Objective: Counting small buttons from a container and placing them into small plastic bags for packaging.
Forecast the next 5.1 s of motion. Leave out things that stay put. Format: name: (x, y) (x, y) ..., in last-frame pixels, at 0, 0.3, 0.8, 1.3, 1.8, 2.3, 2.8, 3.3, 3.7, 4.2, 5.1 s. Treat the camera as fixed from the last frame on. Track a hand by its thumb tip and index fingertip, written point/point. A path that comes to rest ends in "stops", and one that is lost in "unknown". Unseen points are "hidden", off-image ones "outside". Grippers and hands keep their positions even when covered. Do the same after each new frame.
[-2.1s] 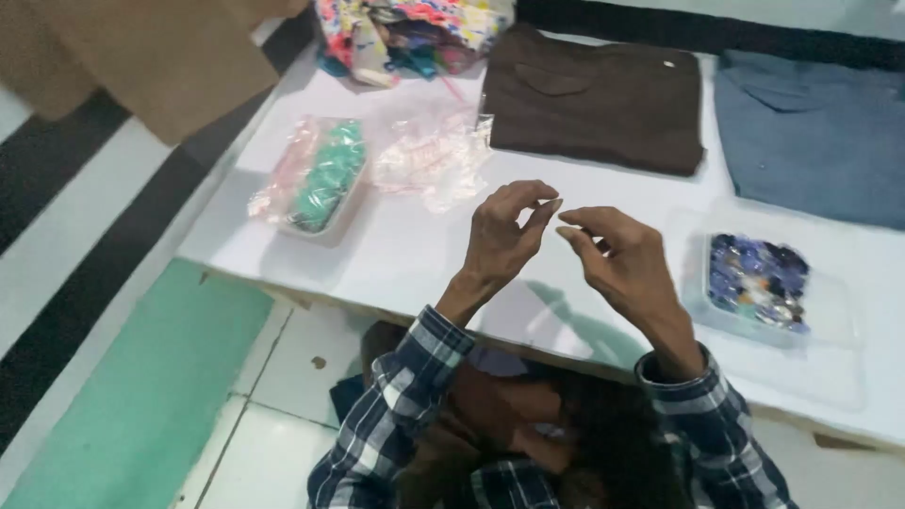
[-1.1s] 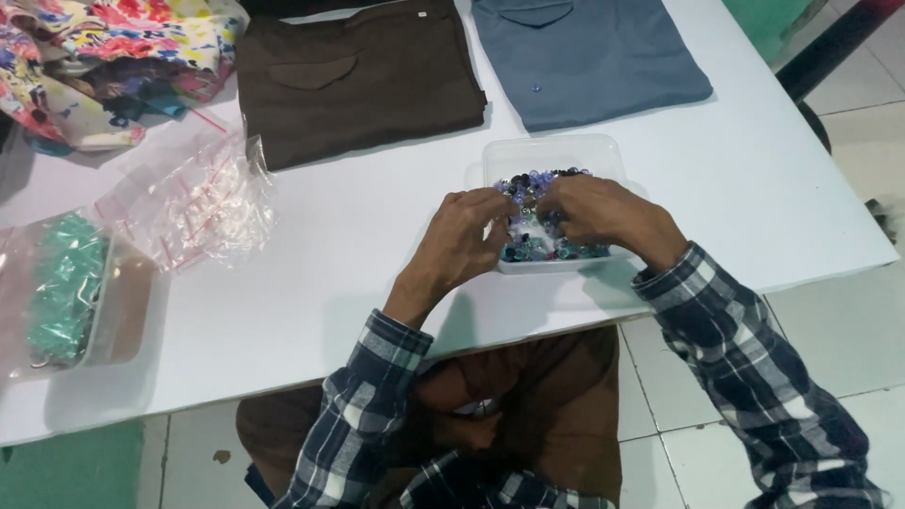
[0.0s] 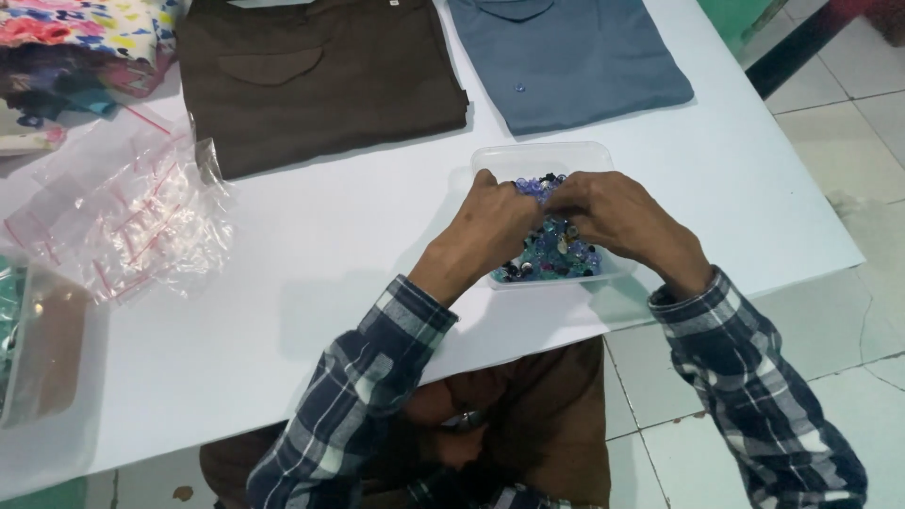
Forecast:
left hand: (512, 229)/(515, 235) (514, 206)/(517, 213) (527, 212)/(526, 207) (523, 214)/(533, 210) (516, 209)/(524, 204) (542, 199)/(559, 179) (550, 190)/(560, 173) (543, 185)/(548, 167) (532, 181)/(536, 163) (535, 187)/(537, 170) (541, 188)/(545, 169)
right hand: (565, 218)/(543, 206) (558, 216)/(555, 213) (563, 212)/(553, 202) (574, 211)/(553, 198) (563, 240)/(546, 231) (554, 197)/(549, 189) (567, 173)/(552, 183) (559, 201)/(547, 181) (567, 205)/(557, 191) (567, 209)/(561, 204) (558, 193)/(550, 179)

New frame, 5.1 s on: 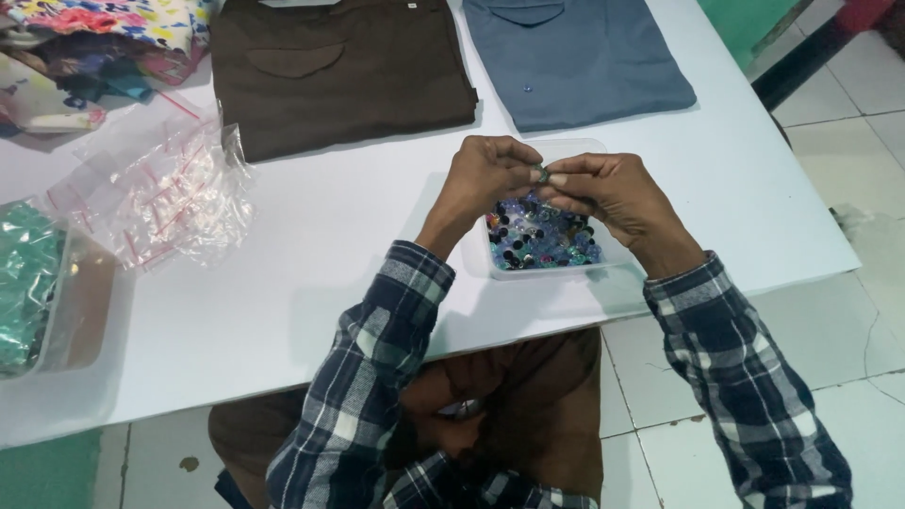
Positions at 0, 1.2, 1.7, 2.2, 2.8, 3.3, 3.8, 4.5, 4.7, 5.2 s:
clear plastic tub of mixed buttons: (550, 215) (550, 215) (550, 215) (550, 215) (550, 215) (550, 215) (579, 192) (566, 197) stops
small bunch of teal buttons: (543, 174) (411, 222) stops
left hand: (539, 177)/(544, 160) (394, 226)/(402, 209) (403, 238)/(402, 211) (413, 217)/(414, 194) (498, 201)/(524, 180) (519, 184)/(523, 188) (519, 158)/(545, 142) (504, 164)/(523, 156) (503, 163)/(523, 153) (499, 167)/(520, 147)
right hand: (555, 182)/(548, 169) (416, 219)/(408, 208) (415, 230)/(406, 215) (422, 262)/(416, 239) (551, 210)/(541, 204) (560, 202)/(551, 199) (543, 208)/(538, 205) (548, 201)/(531, 200) (555, 185)/(547, 183) (542, 218)/(525, 221)

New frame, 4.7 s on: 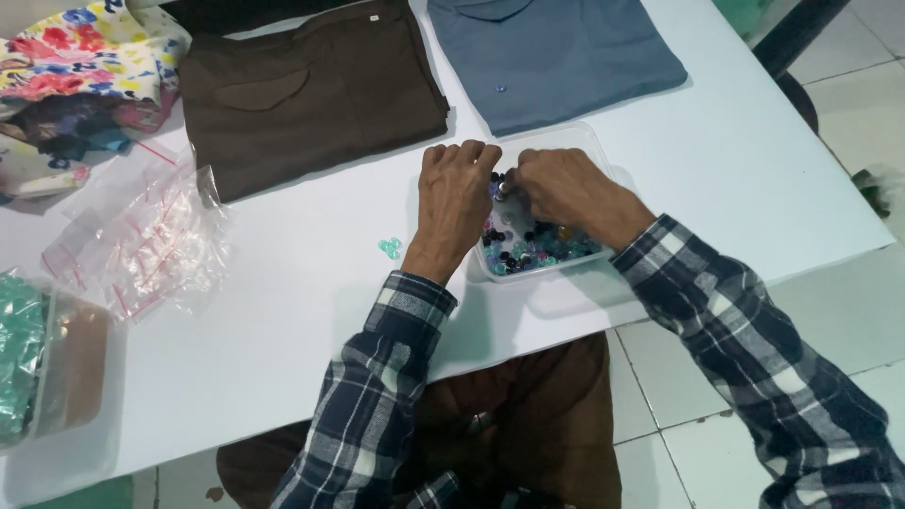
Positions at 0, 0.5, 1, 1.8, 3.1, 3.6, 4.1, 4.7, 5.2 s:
left hand: (476, 173)/(495, 160) (472, 177)/(491, 155) (486, 166)/(497, 143) (502, 189)/(517, 160) (364, 263)/(356, 250) (366, 269)/(367, 257) (369, 258)/(357, 238) (505, 213)/(510, 218) (510, 218)/(517, 216)
right hand: (532, 191)/(525, 189) (520, 228)/(503, 233) (484, 194)/(494, 194) (518, 168)/(512, 158) (386, 265)/(378, 250) (398, 261)/(395, 242) (400, 264)/(384, 253) (532, 243)/(527, 232) (545, 221)/(545, 213)

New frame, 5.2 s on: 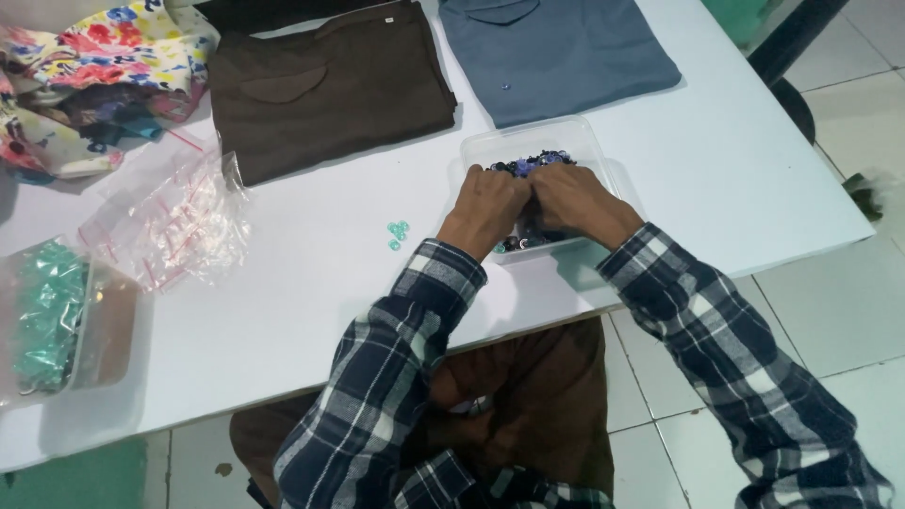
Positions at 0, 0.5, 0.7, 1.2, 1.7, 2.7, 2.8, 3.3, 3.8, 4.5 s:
left hand: (506, 205)/(513, 203) (507, 192)/(523, 186) (502, 179)/(519, 172) (428, 200)/(432, 176) (373, 246)/(377, 234) (381, 234)/(367, 211) (392, 226)/(384, 209) (512, 212)/(523, 212) (551, 193)/(558, 191) (516, 189)/(518, 173)
right hand: (539, 207)/(538, 201) (541, 187)/(526, 182) (534, 187)/(520, 170) (451, 204)/(442, 181) (404, 241)/(406, 230) (392, 251)/(385, 225) (438, 260)/(423, 251) (542, 210)/(536, 201) (580, 175)/(569, 160) (534, 192)/(530, 174)

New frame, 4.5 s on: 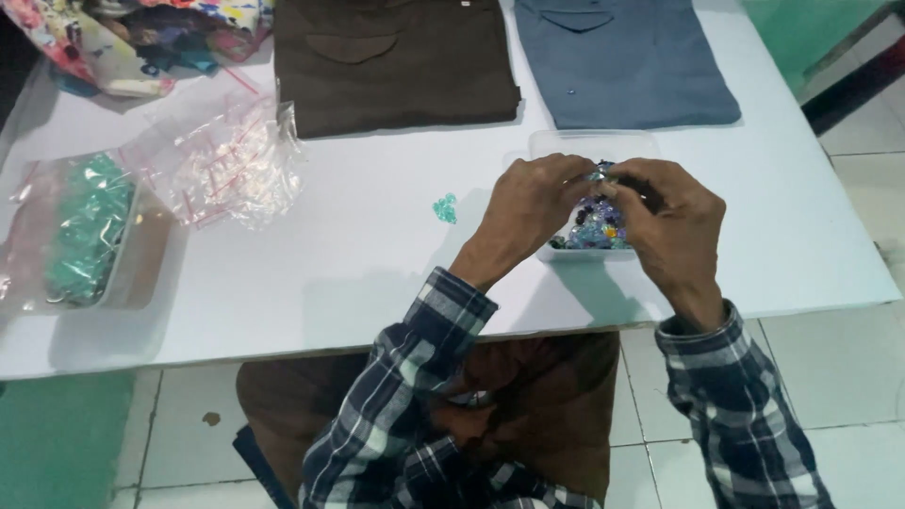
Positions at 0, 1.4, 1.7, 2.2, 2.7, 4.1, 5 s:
small clear zip bag: hidden hidden hidden hidden hidden (241, 182) (265, 176)
left hand: (591, 183)/(597, 168) (436, 219)/(431, 190) (431, 222)/(426, 185) (438, 216)/(428, 177) (429, 218)/(427, 179) (276, 216)/(253, 192) (270, 194)/(262, 182)
right hand: (613, 189)/(614, 170) (440, 216)/(440, 182) (446, 219)/(445, 184) (436, 217)/(435, 174) (435, 215)/(432, 178) (329, 245)/(318, 225) (279, 190)/(251, 164)

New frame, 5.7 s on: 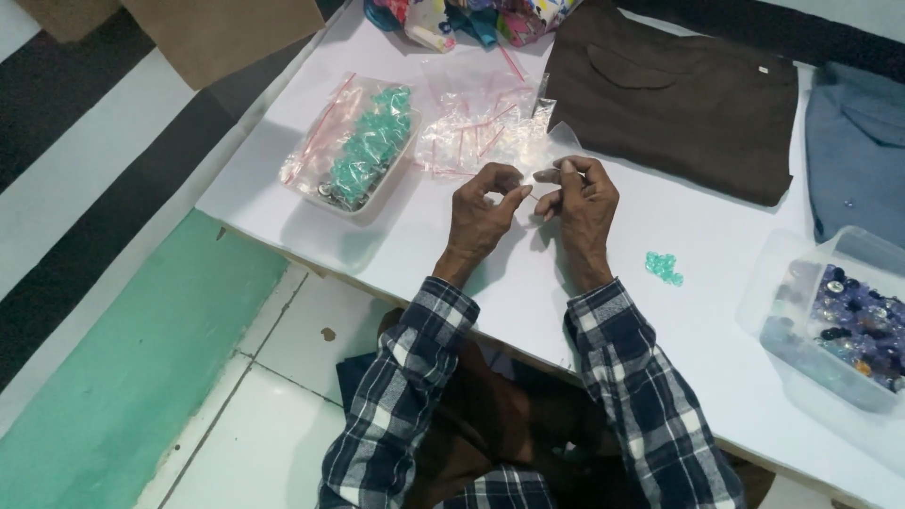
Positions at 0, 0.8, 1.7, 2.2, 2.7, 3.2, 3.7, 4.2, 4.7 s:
small clear zip bag: (554, 158) (572, 198) (601, 214) (622, 218) (621, 242) (641, 243) (629, 247) (650, 247) (642, 257)
left hand: (531, 189)/(521, 178) (553, 201)/(551, 194) (583, 232)/(595, 226) (602, 233)/(607, 231) (596, 234)/(605, 233) (612, 248)/(619, 236) (610, 243)/(617, 243) (637, 280)/(662, 196) (621, 282)/(636, 266)
right hand: (567, 162)/(557, 162) (603, 199)/(622, 178) (602, 245)/(601, 235) (628, 255)/(625, 239) (621, 267)/(616, 244) (650, 257)/(655, 229) (646, 264)/(617, 249) (667, 258)/(655, 253) (664, 268)/(652, 257)

